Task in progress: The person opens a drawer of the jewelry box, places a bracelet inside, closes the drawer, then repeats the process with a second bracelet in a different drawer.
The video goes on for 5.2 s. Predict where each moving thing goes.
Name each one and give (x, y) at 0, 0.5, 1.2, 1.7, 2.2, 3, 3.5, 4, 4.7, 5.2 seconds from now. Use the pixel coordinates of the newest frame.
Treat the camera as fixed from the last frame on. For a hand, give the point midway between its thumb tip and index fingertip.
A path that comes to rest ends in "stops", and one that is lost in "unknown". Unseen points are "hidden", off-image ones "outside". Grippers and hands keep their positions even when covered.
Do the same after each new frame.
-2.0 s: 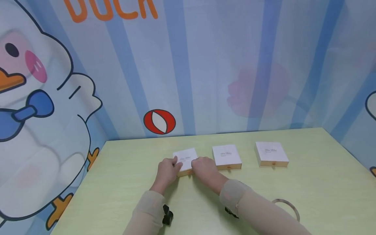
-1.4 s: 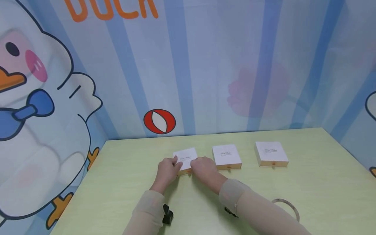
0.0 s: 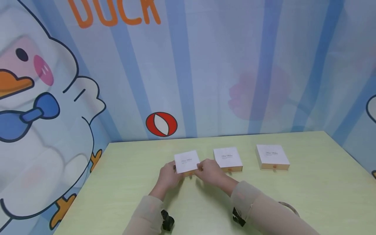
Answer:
left hand: (184, 164) (180, 164) (176, 163) (175, 161) (174, 160) (175, 160) (177, 159) (179, 158) (181, 157) (182, 157)
right hand: (196, 168) (195, 165) (192, 165) (191, 165) (190, 165) (190, 165) (191, 165) (193, 163) (196, 162) (199, 161)

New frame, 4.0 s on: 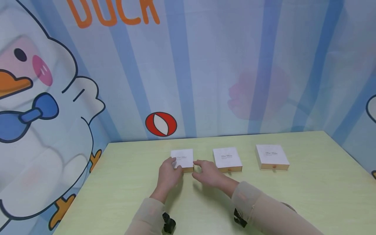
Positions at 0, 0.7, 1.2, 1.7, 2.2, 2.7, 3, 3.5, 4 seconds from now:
left hand: (178, 158) (180, 157) (182, 157) (184, 157) (188, 157) (191, 157) (194, 158) (197, 158) (199, 159)
right hand: (192, 164) (196, 162) (198, 161) (200, 159) (203, 158) (207, 156) (210, 155) (213, 154) (217, 154)

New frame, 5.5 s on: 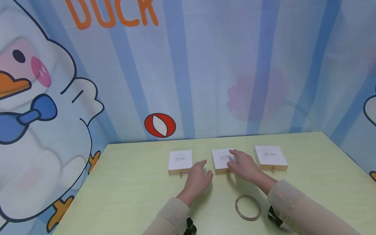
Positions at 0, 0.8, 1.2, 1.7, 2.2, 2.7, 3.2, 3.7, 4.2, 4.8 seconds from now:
left hand: (206, 161) (212, 163) (215, 163) (216, 162) (216, 162) (215, 162) (214, 160) (213, 156) stops
right hand: (226, 153) (229, 154) (230, 155) (231, 155) (229, 156) (228, 157) (228, 157) (229, 158) (232, 163) (227, 170)

